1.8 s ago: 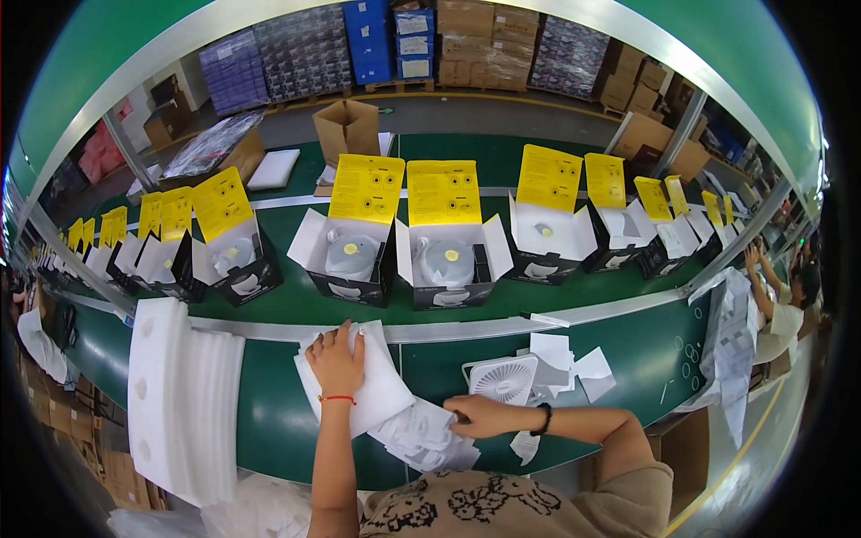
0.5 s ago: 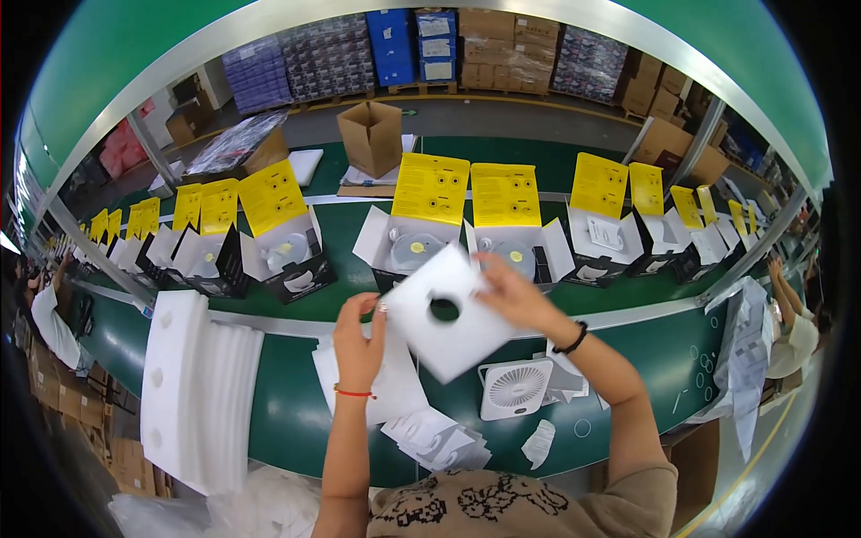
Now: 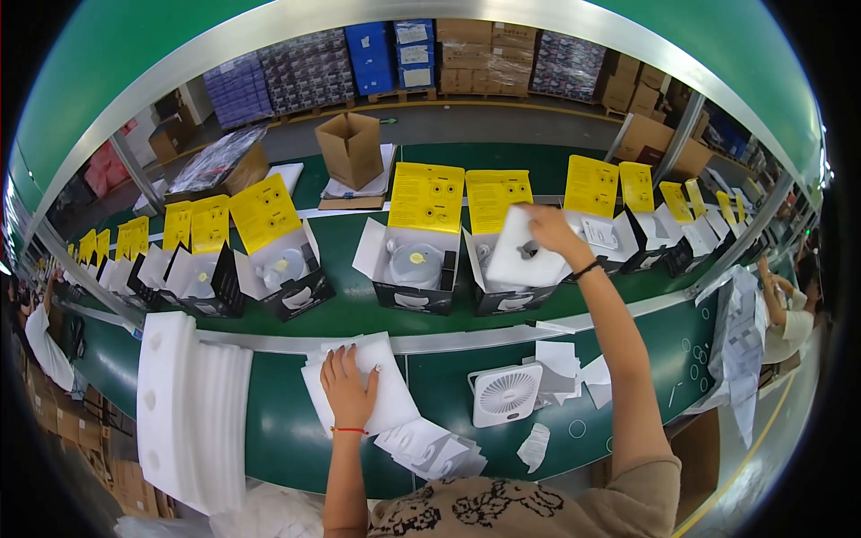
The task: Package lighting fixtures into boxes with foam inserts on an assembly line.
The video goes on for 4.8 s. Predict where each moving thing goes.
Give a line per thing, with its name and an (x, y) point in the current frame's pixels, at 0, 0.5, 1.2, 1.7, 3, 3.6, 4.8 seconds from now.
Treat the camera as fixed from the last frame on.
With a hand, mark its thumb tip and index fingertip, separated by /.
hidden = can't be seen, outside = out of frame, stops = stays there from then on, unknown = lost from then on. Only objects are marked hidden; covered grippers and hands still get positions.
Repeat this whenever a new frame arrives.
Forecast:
white foam insert with hole: (366, 385) (366, 385) (366, 385) (366, 385) (268, 369) (403, 236) (380, 263)
white paper manual: hidden (546, 365) (534, 358) (527, 253) (510, 260) stops
left hand: (375, 372)/(353, 350) (357, 373)/(336, 351) (331, 373)/(312, 351) (317, 370)/(299, 348) (264, 366)/(237, 327) (240, 371)/(210, 347) (233, 386)/(214, 368)
right hand: (535, 227)/(517, 200) (502, 257)/(497, 240) (531, 361)/(539, 341) (520, 258)/(524, 241) (324, 357)/(325, 295) (431, 219)/(419, 192) (419, 380)/(442, 365)

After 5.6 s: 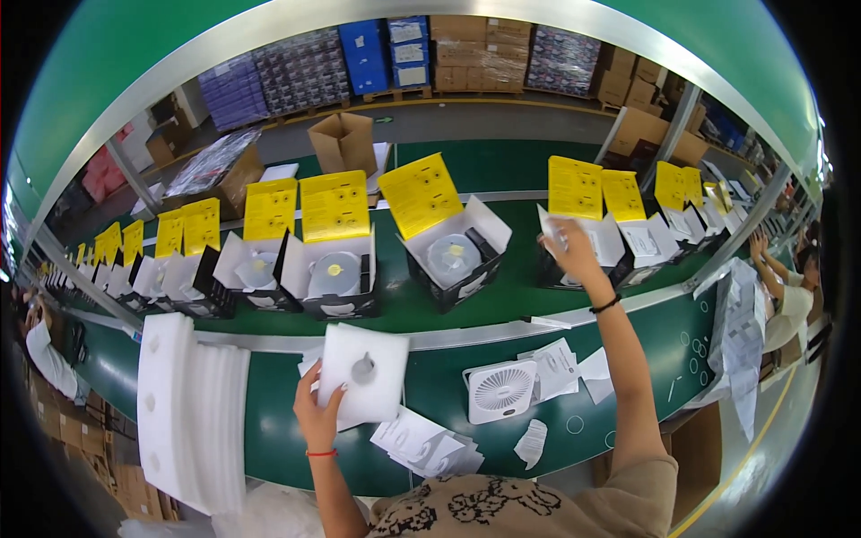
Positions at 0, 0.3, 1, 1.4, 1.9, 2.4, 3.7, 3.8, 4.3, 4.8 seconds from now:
white foam insert with hole: (363, 373) (394, 350) (464, 237) (467, 245) (464, 247) (464, 247) hidden hidden hidden hidden
white foam insert with hole: hidden hidden (323, 367) (323, 367) (300, 366) (294, 373) (338, 262) (341, 265) (333, 266) (333, 266)
white paper manual: (552, 366) (552, 366) (552, 366) (552, 366) (523, 378) (509, 248) (481, 243) stops
left hand: (344, 390)/(320, 366) (357, 376)/(339, 346) (343, 398)/(314, 371) (332, 399)/(303, 371) (313, 401)/(273, 369) (281, 380)/(252, 350) (265, 386)/(237, 360) (264, 386)/(235, 360) (252, 382)/(222, 359) (231, 373)/(207, 354)
right hand: (548, 244)/(555, 223) (439, 323)/(421, 289) (433, 255)/(421, 243) (446, 262)/(456, 236) (506, 372)/(531, 355) (501, 239)/(514, 221) (326, 262)/(340, 235) (323, 266)/(346, 240) (342, 251)/(348, 240) (410, 379)/(450, 350)

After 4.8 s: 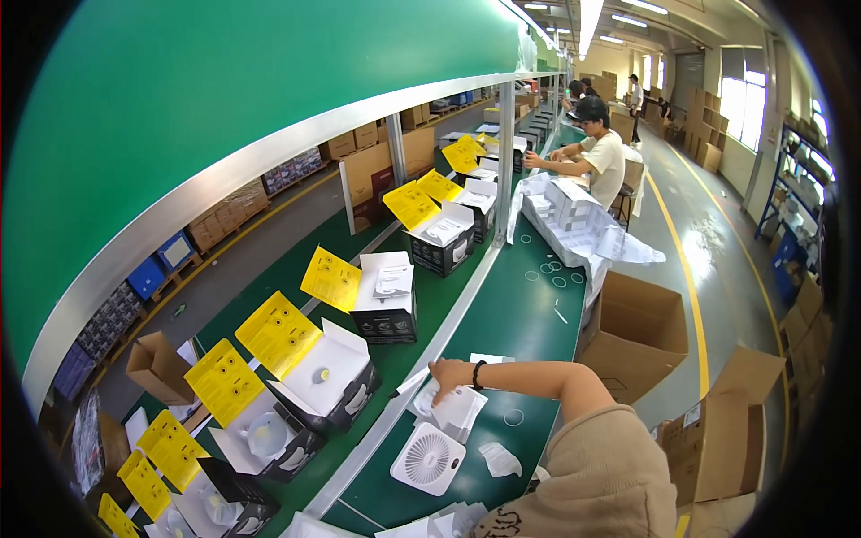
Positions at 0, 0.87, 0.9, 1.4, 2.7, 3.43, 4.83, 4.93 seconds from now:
white foam insert with hole: hidden outside outside (289, 530) (262, 429) (262, 429) hidden hidden
white foam insert with hole: hidden hidden hidden outside outside outside (171, 506) (172, 482)
white paper manual: (444, 401) (313, 372) (306, 375) (319, 367) stops
white paper manual: hidden hidden hidden hidden (407, 471) (352, 449) (261, 430) (261, 430)
right hand: (438, 407)/(435, 369) (302, 363)/(297, 337) (298, 383)/(290, 358) (291, 514)/(263, 484) (283, 425)/(285, 419) (360, 437)/(356, 414) (190, 494)/(171, 460) (185, 464)/(161, 435)

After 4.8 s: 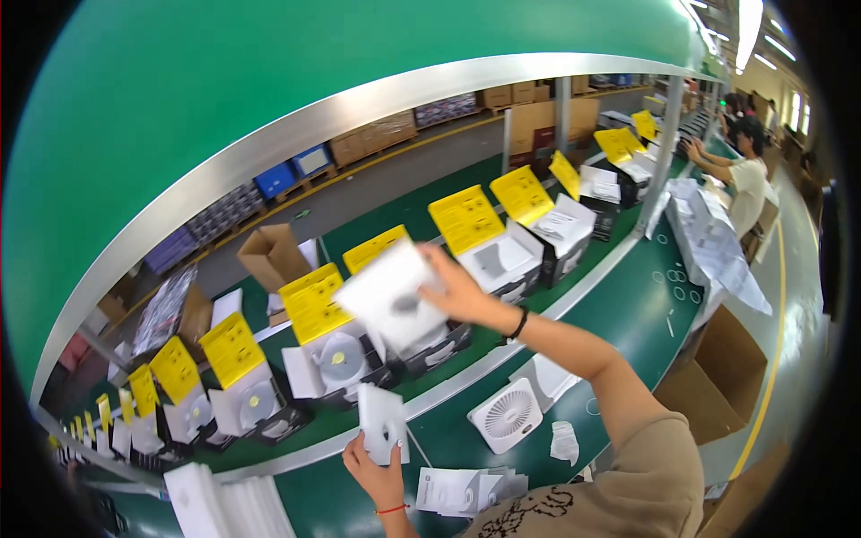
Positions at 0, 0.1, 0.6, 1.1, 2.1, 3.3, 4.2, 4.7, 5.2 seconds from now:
white foam insert with hole: (400, 299) (411, 276) (397, 282) (410, 316) (422, 319) (412, 325) hidden hidden hidden
white foam insert with hole: (383, 425) (381, 430) (367, 453) (364, 462) (340, 463) (294, 482) (277, 362) (353, 340) (360, 347)
white paper manual: hidden hidden hidden hidden (501, 412) (423, 314) (406, 319) stops
left hand: (390, 450)/(360, 437) (382, 456)/(355, 442) (359, 483)/(329, 468) (359, 478)/(334, 463) (348, 472)/(330, 461) (288, 496)/(267, 489) (302, 488)/(278, 462) (201, 516)/(183, 511) (171, 511)/(155, 510)
right hand: (421, 294)/(419, 255) (425, 266)/(413, 234) (411, 282)/(407, 230) (423, 324)/(449, 281) (420, 340)/(410, 315) (449, 307)/(453, 298) (303, 367)/(305, 334) (368, 355)/(394, 322) (344, 364)/(348, 334)

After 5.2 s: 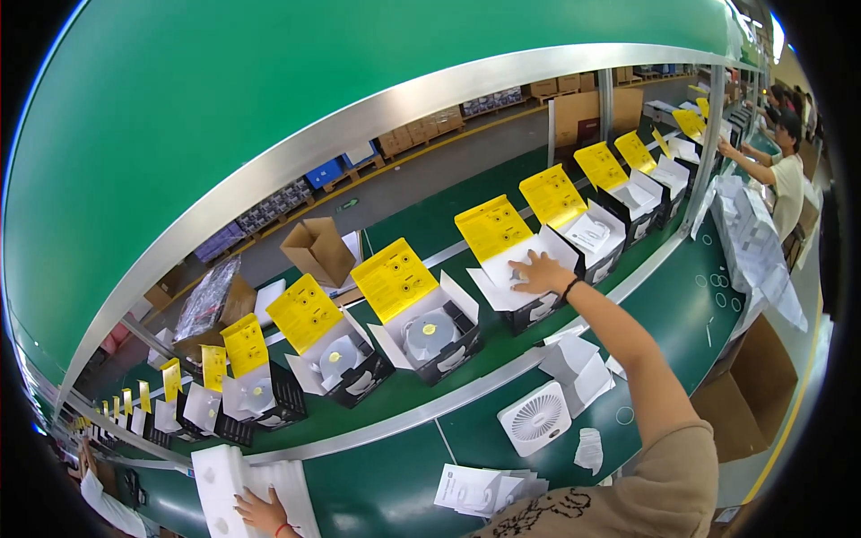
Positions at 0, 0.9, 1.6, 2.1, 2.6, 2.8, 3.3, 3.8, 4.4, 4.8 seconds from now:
white foam insert with hole: hidden (193, 391) (394, 403) (310, 379) (391, 301) (405, 314) (421, 329) stops
white foam insert with hole: hidden (201, 435) (319, 460) (290, 451) (291, 460) (308, 466) (321, 473) (290, 449) (259, 446) (256, 441)
white foam insert with hole: hidden (208, 482) (310, 476) (323, 490) (331, 498) (333, 500) (345, 505) (330, 499) (306, 488) (294, 490)
white paper manual: (576, 366) (549, 303) (498, 272) stops
white paper manual: hidden hidden hidden hidden hidden hidden (503, 426) (488, 434) (472, 409) (442, 291)
left hand: (261, 489)/(238, 489) (222, 476)/(200, 461) (353, 445)/(308, 419) (318, 444)/(283, 431) (301, 478)/(273, 463) (300, 469)/(286, 465) (315, 490)/(303, 480) (292, 477)/(279, 467) (279, 485)/(269, 468) (274, 484)/(273, 470)
right hand: (510, 289)/(509, 263) (551, 287)/(551, 273) (419, 363)/(405, 358) (325, 373)/(304, 353) (392, 277)/(372, 252) (409, 311)/(393, 277) (433, 323)/(409, 316) (476, 438)/(502, 402) (475, 391)/(478, 381) (456, 281)/(461, 267)

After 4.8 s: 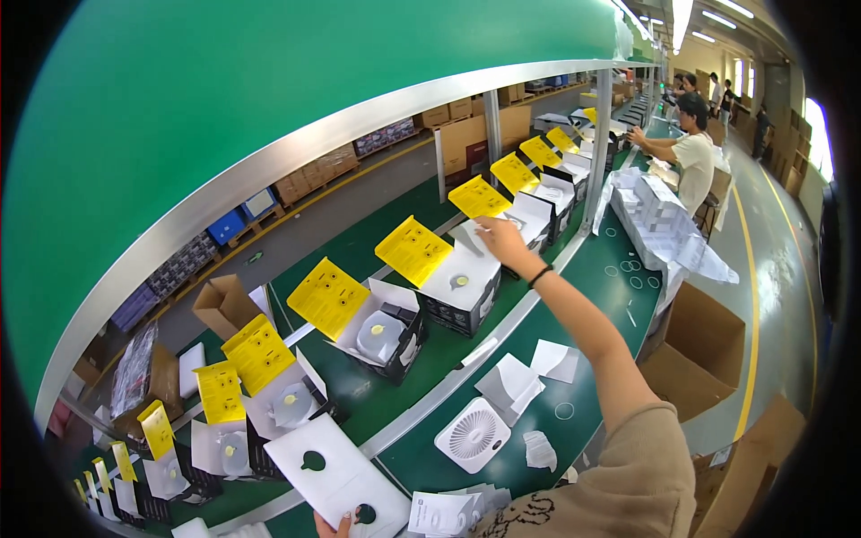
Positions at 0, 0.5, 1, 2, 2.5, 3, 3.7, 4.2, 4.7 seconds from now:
white foam insert with hole: (315, 460) (331, 459) (369, 316) (375, 328) (363, 340) (363, 340) hidden hidden hidden
white foam insert with hole: (366, 511) (353, 502) (344, 526) outside (289, 510) (292, 490) (322, 362) (310, 379) (321, 376)
white paper manual: (474, 238) (457, 270) (457, 270) (457, 270) (457, 270) (457, 270) hidden hidden hidden
white paper manual: hidden hidden hidden (479, 420) (469, 396) (387, 320) (405, 307) hidden hidden
left hand: (344, 512)/(329, 501) (332, 511)/(315, 497) (322, 528)/(308, 523) outside (296, 536)/(273, 521) (305, 522)/(280, 505) unknown
right hand: (477, 233)/(478, 222) (370, 447)/(331, 421) (371, 285)/(357, 278) (378, 320)/(380, 301) (474, 388)/(472, 373) (370, 355)/(361, 344) (331, 339)/(327, 321) (300, 403)/(292, 384) (436, 445)/(421, 434)

